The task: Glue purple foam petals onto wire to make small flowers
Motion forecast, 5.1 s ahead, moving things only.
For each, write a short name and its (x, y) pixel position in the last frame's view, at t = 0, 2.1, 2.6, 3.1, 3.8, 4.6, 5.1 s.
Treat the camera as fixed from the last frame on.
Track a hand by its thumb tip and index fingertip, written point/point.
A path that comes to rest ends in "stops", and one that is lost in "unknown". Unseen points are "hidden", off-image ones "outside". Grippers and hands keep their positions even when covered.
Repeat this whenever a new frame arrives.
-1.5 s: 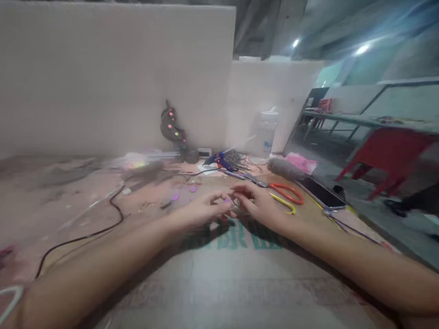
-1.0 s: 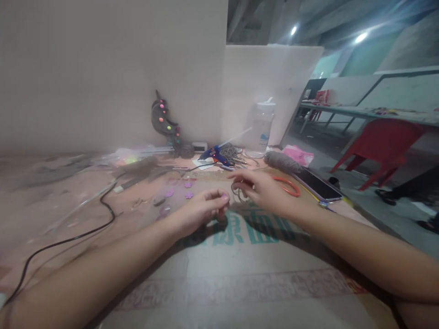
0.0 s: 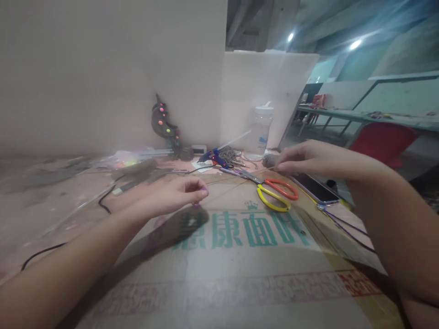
small purple foam petal: (204, 188) hidden hidden hidden (217, 195) (217, 198) (214, 193)
blue hot glue gun: (213, 156) (213, 156) (213, 156) (213, 156) (213, 156) (223, 142) (237, 167)
thin grey yarn strand: (240, 177) (213, 200) (222, 201) (220, 215) (232, 202) (232, 201) (227, 192)
right hand: (274, 171)/(278, 174) (217, 211)/(212, 206) (231, 193)/(228, 184) (221, 210)/(220, 213) (226, 166)/(227, 158) (222, 152)/(221, 156) (230, 175)/(229, 178)

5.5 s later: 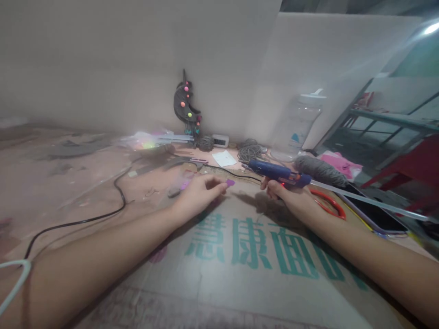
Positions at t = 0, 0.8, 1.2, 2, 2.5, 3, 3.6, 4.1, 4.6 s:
small purple foam petal: (230, 183) (241, 228) (242, 227) (232, 199) (230, 198) (229, 198) (226, 192) (225, 187) (225, 182)
blue hot glue gun: (278, 172) (274, 172) (300, 165) (278, 193) (280, 187) (280, 188) (278, 193) (276, 195) (275, 196)
thin grey yarn strand: (247, 194) (257, 207) (265, 209) (247, 203) (248, 200) (245, 201) (244, 203) (242, 203) hidden
left hand: (231, 185)/(225, 191) (235, 227)/(242, 222) (238, 226)/(241, 225) (229, 198)/(225, 202) (230, 198)/(232, 198) (228, 198)/(233, 197) (226, 195)/(229, 191) (226, 190)/(228, 184) (226, 186)/(222, 196)
right hand: (267, 180)/(265, 187) (265, 177)/(265, 185) (289, 170)/(284, 181) (262, 200)/(261, 198) (264, 195)/(266, 199) (265, 196)/(260, 197) (265, 201)/(265, 208) (264, 202)/(267, 212) unknown

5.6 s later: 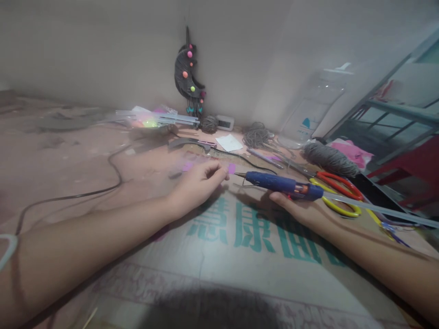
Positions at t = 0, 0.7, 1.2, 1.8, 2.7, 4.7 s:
small purple foam petal: (231, 168) (232, 169) (232, 169) (232, 170) (232, 172) (235, 178)

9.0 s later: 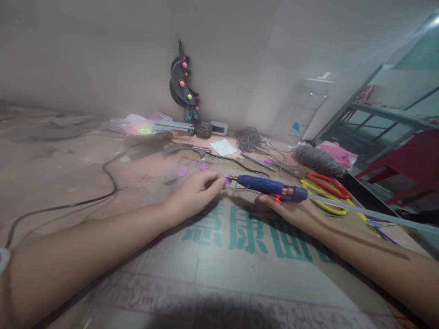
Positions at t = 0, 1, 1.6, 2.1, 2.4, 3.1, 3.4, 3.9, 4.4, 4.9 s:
blue hot glue gun: hidden (271, 187) (272, 187) (272, 187) (272, 188) (275, 187) (276, 186) (277, 131) (237, 136) (238, 135)

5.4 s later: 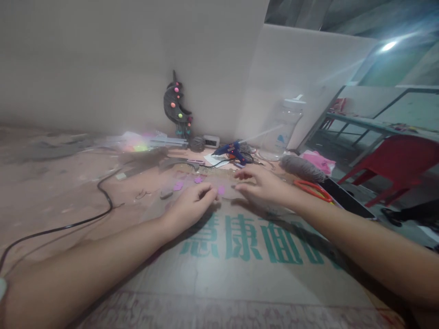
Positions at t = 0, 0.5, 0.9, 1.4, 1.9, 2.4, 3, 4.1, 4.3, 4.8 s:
small purple foam petal: (221, 189) (219, 191) (223, 197) (224, 199) (223, 200) (224, 202) stops
thin grey yarn strand: (237, 200) (236, 196) (232, 204) (231, 204) (235, 199) (229, 214) (229, 209) hidden hidden hidden
left hand: (216, 191)/(212, 203) (215, 191)/(210, 203) (218, 197)/(215, 209) (218, 199)/(215, 210) (217, 198)/(212, 211) (219, 201)/(215, 212) (218, 203)/(216, 215) stops
right hand: (236, 187)/(236, 178) (247, 193)/(241, 195) (240, 201)/(236, 206) (236, 203)/(234, 205) (241, 197)/(239, 200) (242, 207)/(234, 213) (238, 206)/(234, 211) (241, 208)/(227, 213) stops

